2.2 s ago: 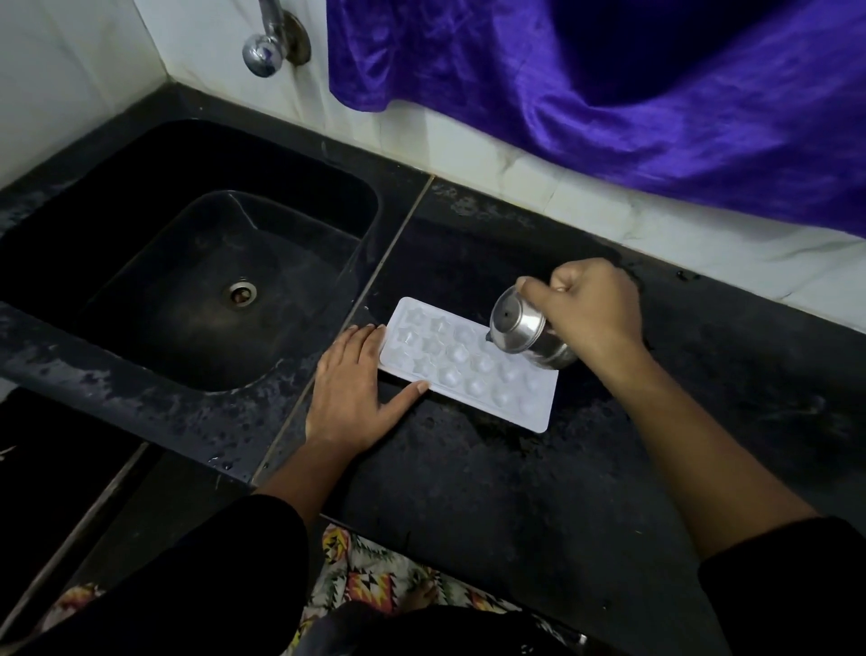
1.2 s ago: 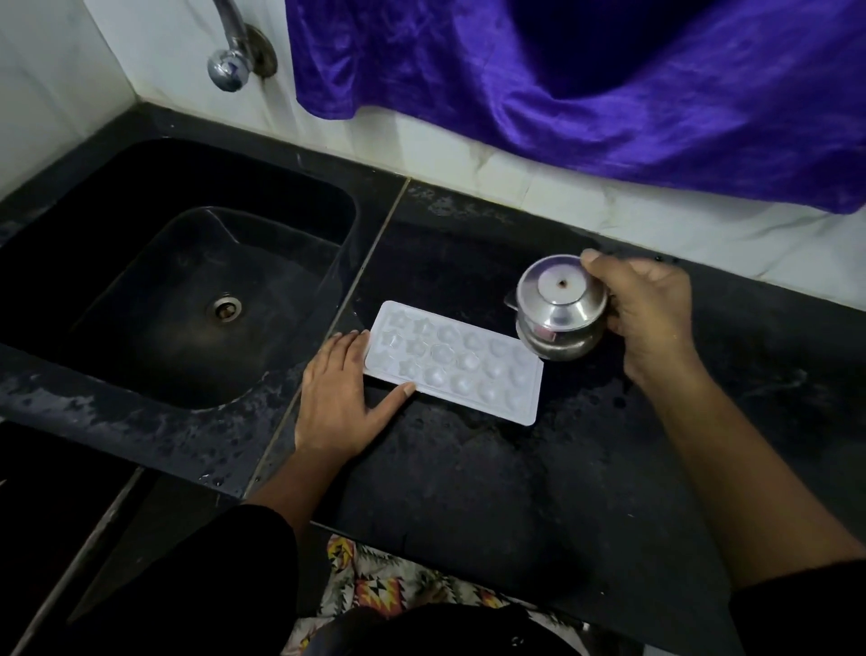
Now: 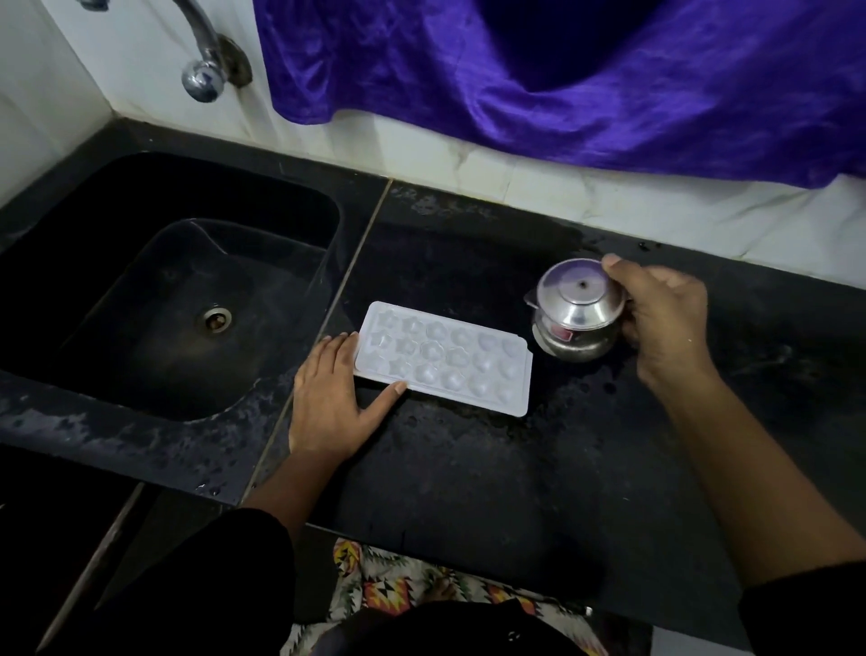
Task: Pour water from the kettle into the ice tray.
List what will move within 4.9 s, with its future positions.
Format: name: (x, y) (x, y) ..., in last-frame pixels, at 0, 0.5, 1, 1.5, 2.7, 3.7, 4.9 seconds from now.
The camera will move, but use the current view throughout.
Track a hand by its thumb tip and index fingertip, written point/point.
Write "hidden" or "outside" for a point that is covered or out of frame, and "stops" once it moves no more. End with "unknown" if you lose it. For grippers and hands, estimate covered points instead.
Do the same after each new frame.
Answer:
small steel kettle: (578, 310) (534, 333) (597, 319) (573, 341) (585, 360) (584, 347) (552, 332)
right hand: (600, 259)/(615, 302) (530, 286)/(570, 320) (636, 272)/(636, 297) (573, 295)/(618, 331) (588, 313)/(636, 352) (598, 297)/(636, 344) (565, 279)/(603, 327)

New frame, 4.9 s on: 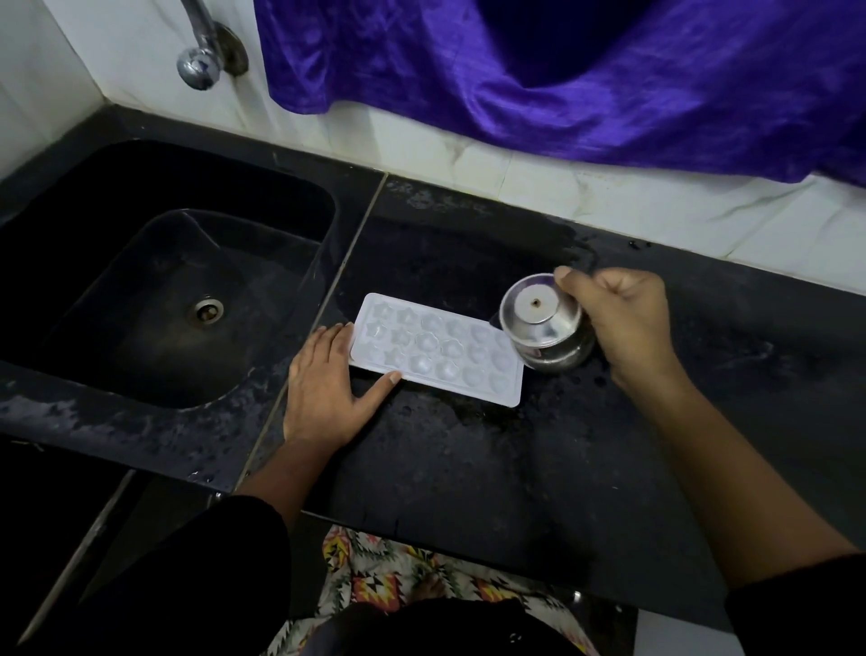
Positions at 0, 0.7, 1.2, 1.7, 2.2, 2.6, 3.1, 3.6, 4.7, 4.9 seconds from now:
small steel kettle: (545, 322) (506, 329) (511, 303) (451, 325) (499, 301) (445, 307) (461, 307) (450, 298) (448, 272) (463, 255)
right hand: (559, 270)/(595, 317) (509, 282)/(555, 316) (520, 251)/(561, 296) (441, 282)/(484, 309) (512, 251)/(539, 289) (437, 261)/(487, 289) (460, 257)/(508, 290) (444, 250)/(493, 281) (472, 224)/(484, 246) (494, 229)/(498, 249)

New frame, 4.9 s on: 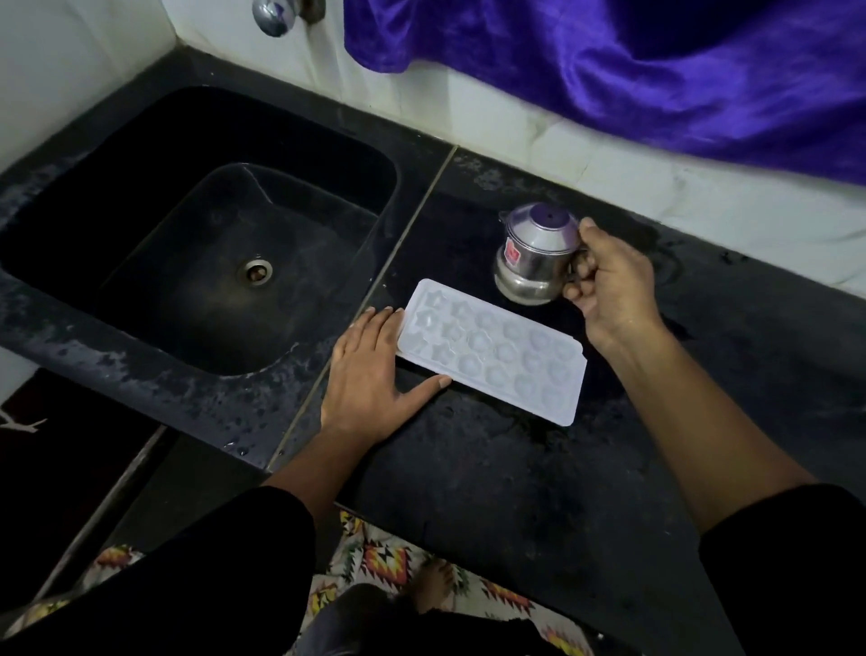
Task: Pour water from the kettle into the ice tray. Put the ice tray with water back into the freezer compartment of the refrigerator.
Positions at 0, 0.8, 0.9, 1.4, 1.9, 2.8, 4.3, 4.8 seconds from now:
small steel kettle: (536, 253) (560, 212) (561, 212) (558, 220) (558, 220) (558, 220) hidden hidden
white plastic ice tray: (490, 352) (490, 352) (490, 352) (490, 352) (488, 350) (473, 348) outside outside
left hand: (444, 371)/(395, 310) (444, 371)/(392, 311) (444, 370)/(392, 310) (443, 374)/(394, 312) (441, 369)/(396, 312) (352, 306)/(376, 333) outside outside
right hand: (577, 227)/(579, 252) (542, 234)/(539, 233) (542, 232)/(540, 234) (600, 276)/(597, 272) (586, 384)/(569, 382) (590, 368)/(573, 364) outside outside

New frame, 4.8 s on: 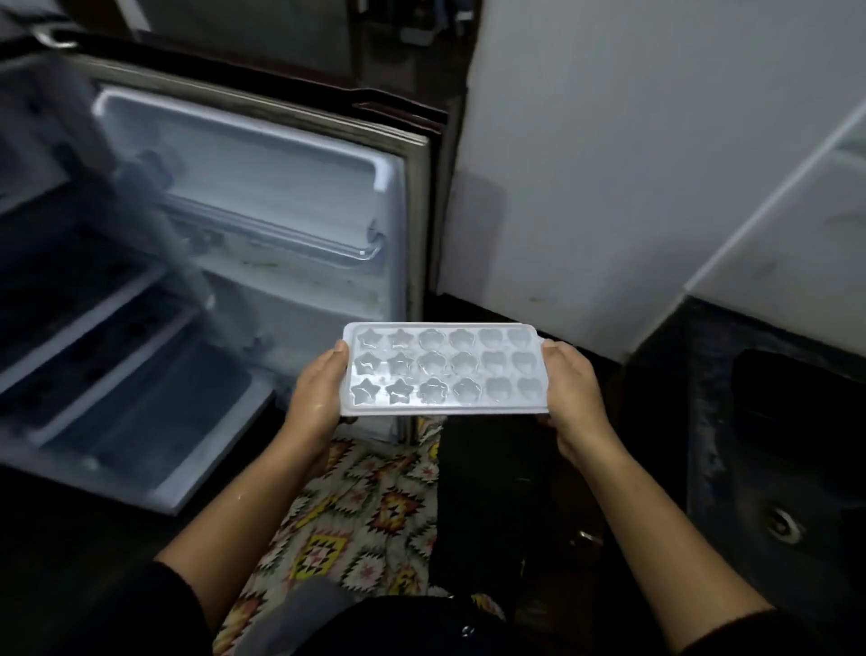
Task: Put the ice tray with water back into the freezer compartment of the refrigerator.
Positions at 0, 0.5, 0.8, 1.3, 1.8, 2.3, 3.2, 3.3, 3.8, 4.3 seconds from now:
white plastic ice tray: (445, 368) (258, 342) (166, 336) (59, 292) outside outside outside outside outside outside
left hand: (338, 343)/(365, 354) (90, 341)/(138, 344) outside/(10, 354) outside outside outside outside outside outside (92, 311)/(44, 282)
right hand: (539, 340)/(517, 351) (323, 287)/(306, 302) (207, 263)/(195, 283) (92, 225)/(83, 233) (26, 191)/(8, 189) (8, 176)/outside outside outside outside/(3, 220) (144, 302)/(165, 272)

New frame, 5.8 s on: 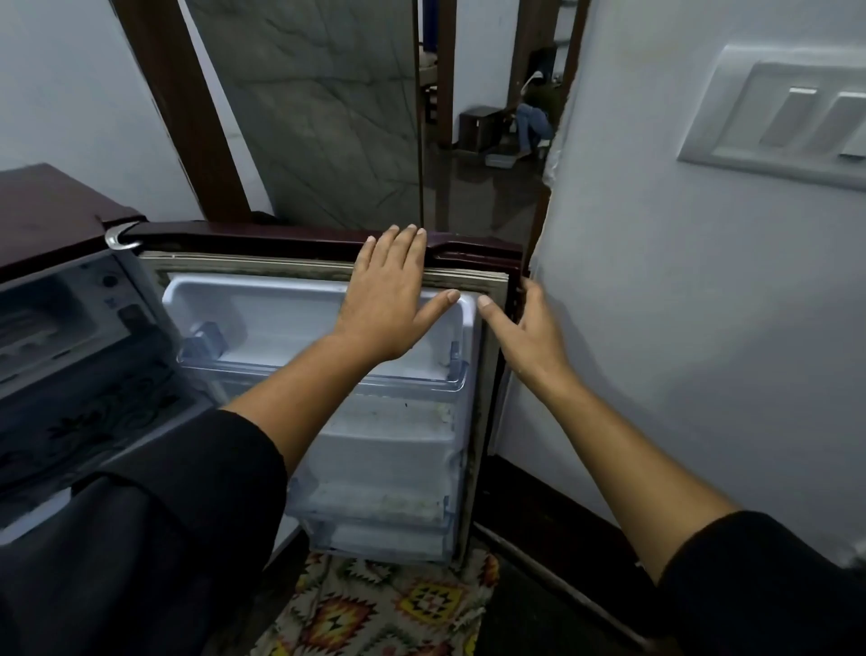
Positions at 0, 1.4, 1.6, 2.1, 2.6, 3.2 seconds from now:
maroon refrigerator door: (355, 385) (165, 560) (61, 607) outside outside outside
left hand: (453, 289)/(414, 229) outside outside outside outside outside
right hand: (481, 299)/(506, 276) (162, 576)/(213, 587) outside outside outside outside

